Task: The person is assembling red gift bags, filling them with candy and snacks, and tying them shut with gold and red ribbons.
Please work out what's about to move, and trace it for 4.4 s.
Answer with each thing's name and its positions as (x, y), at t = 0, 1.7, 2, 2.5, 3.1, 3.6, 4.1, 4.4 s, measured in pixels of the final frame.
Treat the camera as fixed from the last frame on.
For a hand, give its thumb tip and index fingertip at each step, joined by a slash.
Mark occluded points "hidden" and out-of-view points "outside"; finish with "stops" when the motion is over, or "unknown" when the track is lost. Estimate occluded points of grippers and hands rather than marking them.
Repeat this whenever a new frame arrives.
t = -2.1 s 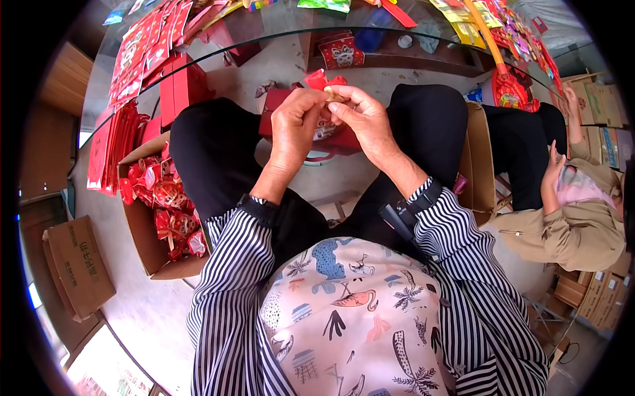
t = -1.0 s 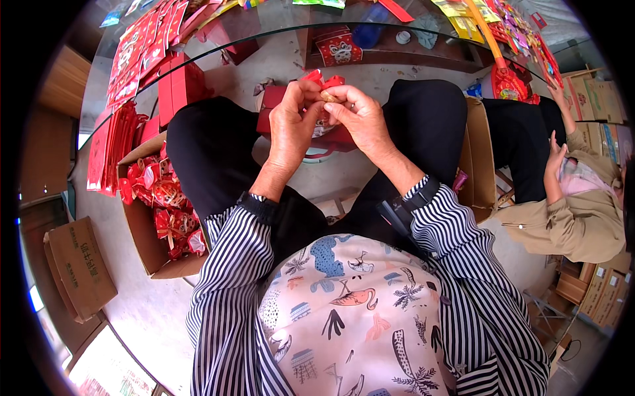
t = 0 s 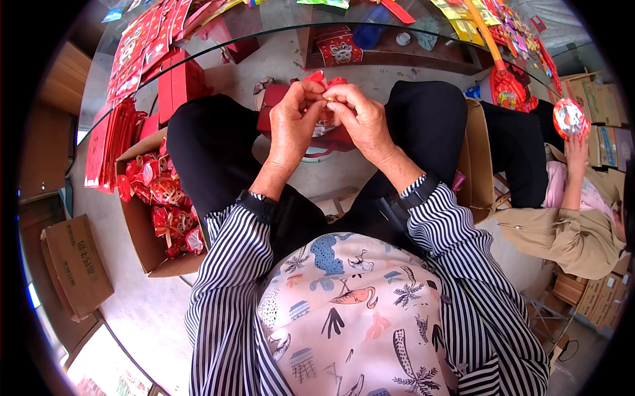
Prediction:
left hand: (323, 98)/(320, 87) (331, 112)/(333, 102) (325, 107)/(331, 97) (327, 102)/(325, 98) (327, 95)/(333, 100) (314, 91)/(316, 92) (304, 90)/(306, 93) (304, 89)/(307, 94)
right hand: (332, 100)/(330, 90) (341, 102)/(343, 99) (337, 107)/(342, 105) (339, 102)/(345, 99) (338, 103)/(341, 102) (337, 111)/(342, 110) (343, 119)/(348, 117) (354, 108)/(356, 111)

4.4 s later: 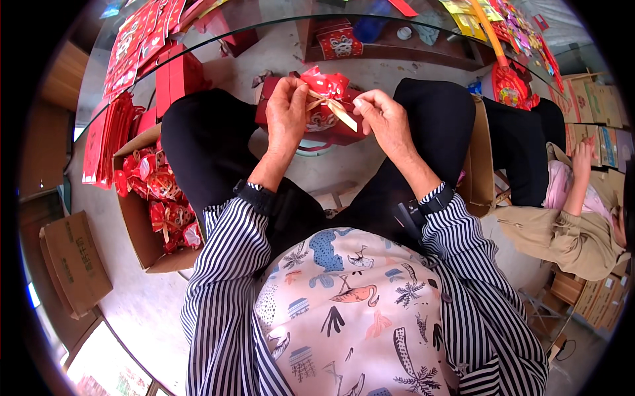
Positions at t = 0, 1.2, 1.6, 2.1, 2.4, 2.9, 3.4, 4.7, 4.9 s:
left hand: (304, 81)/(307, 86) (325, 107)/(322, 101) (328, 105)/(332, 108) (325, 102)/(336, 101) (324, 98)/(332, 98) (320, 88)/(330, 97) (314, 86)/(328, 96) (313, 85)/(321, 96) (308, 85)/(317, 98)
right hand: (354, 101)/(357, 103) (350, 97)/(348, 96) (347, 100)/(343, 99) (345, 102)/(338, 103) (345, 101)/(343, 112) (345, 105)/(343, 113) (355, 95)/(349, 96) (340, 102)/(338, 115) (342, 104)/(341, 116)

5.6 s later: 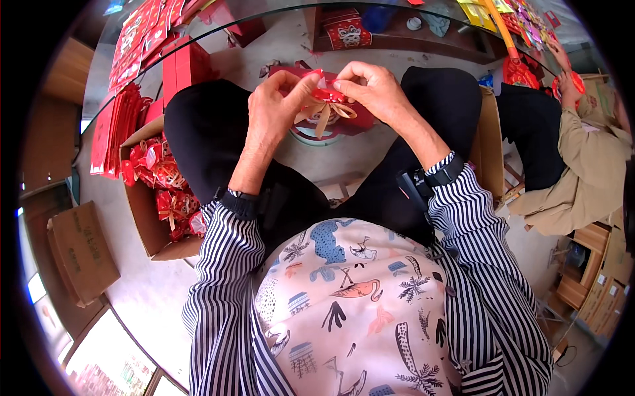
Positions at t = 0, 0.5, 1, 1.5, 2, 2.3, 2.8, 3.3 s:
red gift bag with gold ribbon: (322, 101) (323, 105) (322, 103) (319, 96) (130, 100) (80, 187) (145, 207) (178, 180)
left hand: (316, 74)/(301, 88) (311, 103)/(303, 99) (316, 93)/(300, 86) (307, 91)/(297, 87) (42, 151)/(45, 129) (39, 235)/(33, 223) (121, 217)/(120, 215) (163, 179)/(164, 180)
right hand: (338, 81)/(339, 84) (335, 82)/(334, 78) (335, 79)/(328, 74) (357, 53)/(349, 46) (359, 61)/(352, 53) (351, 64)/(344, 59) (354, 69)/(347, 66) (350, 73)/(344, 69)

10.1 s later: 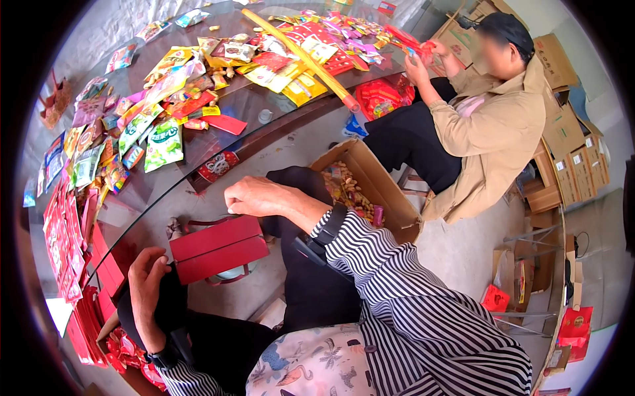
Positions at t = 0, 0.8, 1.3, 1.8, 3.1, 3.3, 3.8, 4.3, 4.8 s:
red gift bag with gold ribbon: (60, 247) (60, 247) (60, 247) (60, 247) (55, 243) (65, 258) (203, 248) (202, 262) (202, 265)
left hand: (163, 256)/(164, 250) (161, 256)/(162, 250) (159, 261)/(160, 255) (155, 262)/(155, 258) (70, 265)/(57, 255) (112, 276)/(94, 253) (235, 306)/(235, 295) (178, 265)/(166, 248) (175, 260)/(168, 247)
right hand: (233, 207)/(235, 204) (234, 208)/(239, 205) (237, 207)/(239, 204) (238, 208)/(240, 205) (237, 203)/(241, 202) (219, 199)/(218, 207) (209, 205)/(201, 205) (209, 249)/(200, 248) (206, 252)/(200, 252)

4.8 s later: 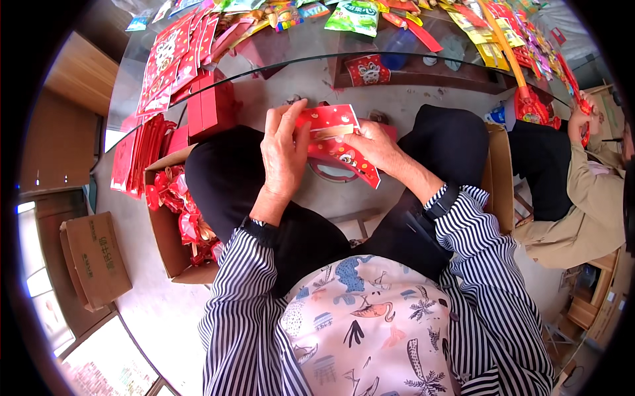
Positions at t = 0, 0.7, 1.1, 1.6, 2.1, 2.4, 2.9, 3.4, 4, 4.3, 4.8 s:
red gift bag with gold ribbon: (332, 140) (333, 138) (332, 140) (331, 143) (332, 147) (336, 155) (335, 179) (315, 168) (317, 163) (326, 175) (322, 121)
left hand: (305, 121)/(306, 104) (303, 119)/(307, 106) (302, 121)/(303, 113) (298, 119)/(297, 116) (317, 135)/(317, 127) (323, 173)/(329, 162) (315, 196)/(324, 187) (336, 211)/(339, 206) (318, 201)/(322, 195) (313, 192)/(310, 184) (310, 134)/(303, 127)
right hand: (339, 132)/(330, 130) (342, 136)/(328, 128) (338, 137)/(328, 134) (336, 137)/(329, 138) (344, 121)/(334, 110) (353, 130)/(354, 130) (362, 143)/(363, 141) (345, 182)/(335, 181) (332, 188)/(329, 185) (352, 137)/(341, 133) (413, 77)/(408, 59)

